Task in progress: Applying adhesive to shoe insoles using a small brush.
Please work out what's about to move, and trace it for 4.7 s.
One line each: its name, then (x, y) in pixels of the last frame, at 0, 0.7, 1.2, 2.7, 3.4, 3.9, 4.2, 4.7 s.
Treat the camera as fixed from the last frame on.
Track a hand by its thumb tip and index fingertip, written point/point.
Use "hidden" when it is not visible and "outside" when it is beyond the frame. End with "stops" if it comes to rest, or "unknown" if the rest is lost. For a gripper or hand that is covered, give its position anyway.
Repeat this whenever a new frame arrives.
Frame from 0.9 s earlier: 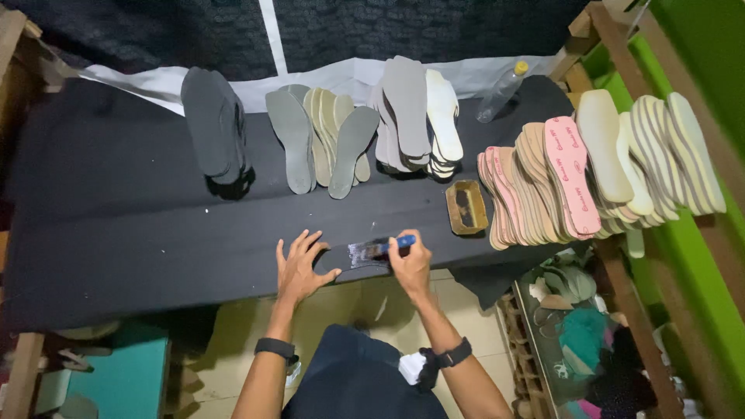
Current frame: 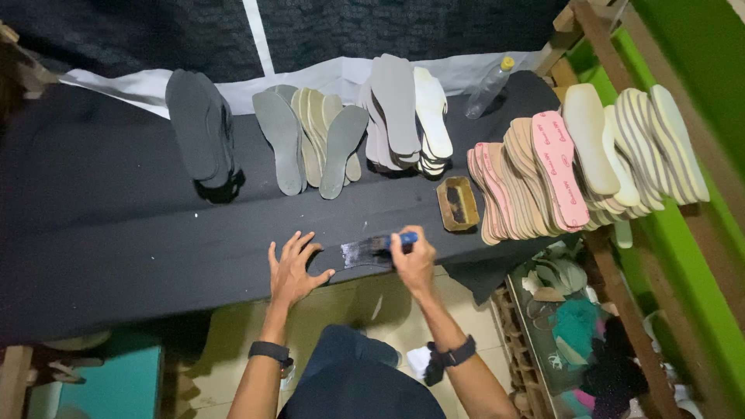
small brush with blue handle: (395, 241) (428, 235) (438, 237) (440, 243) (396, 231) (449, 239) (428, 238) (414, 246)
right hand: (396, 234)/(405, 232) (429, 228)/(439, 228) (439, 230)/(449, 231) (439, 237)/(447, 236) (397, 225)/(405, 224) (447, 231)/(456, 233) (430, 231)/(439, 233) (418, 239)/(427, 237)

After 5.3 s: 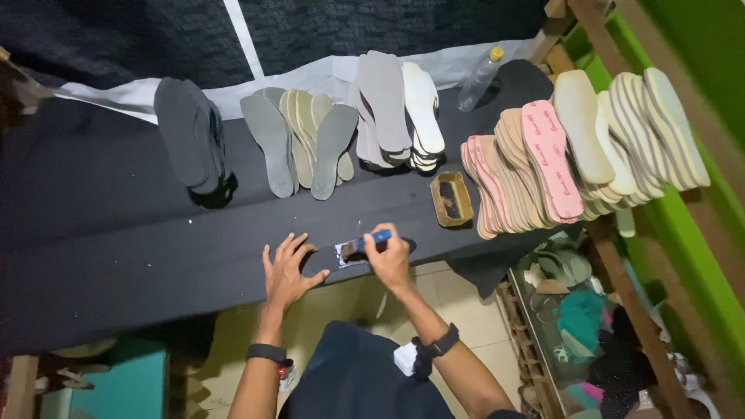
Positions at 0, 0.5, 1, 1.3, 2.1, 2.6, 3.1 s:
small brush with blue handle: (367, 242) (441, 243) (432, 243) (437, 239) (479, 182) (483, 181) (499, 195)
right hand: (367, 234)/(376, 233) (441, 235)/(451, 235) (430, 237)/(439, 238) (437, 233)/(446, 235) (477, 180)/(484, 180) (482, 177)/(490, 176) (498, 187)/(510, 185)

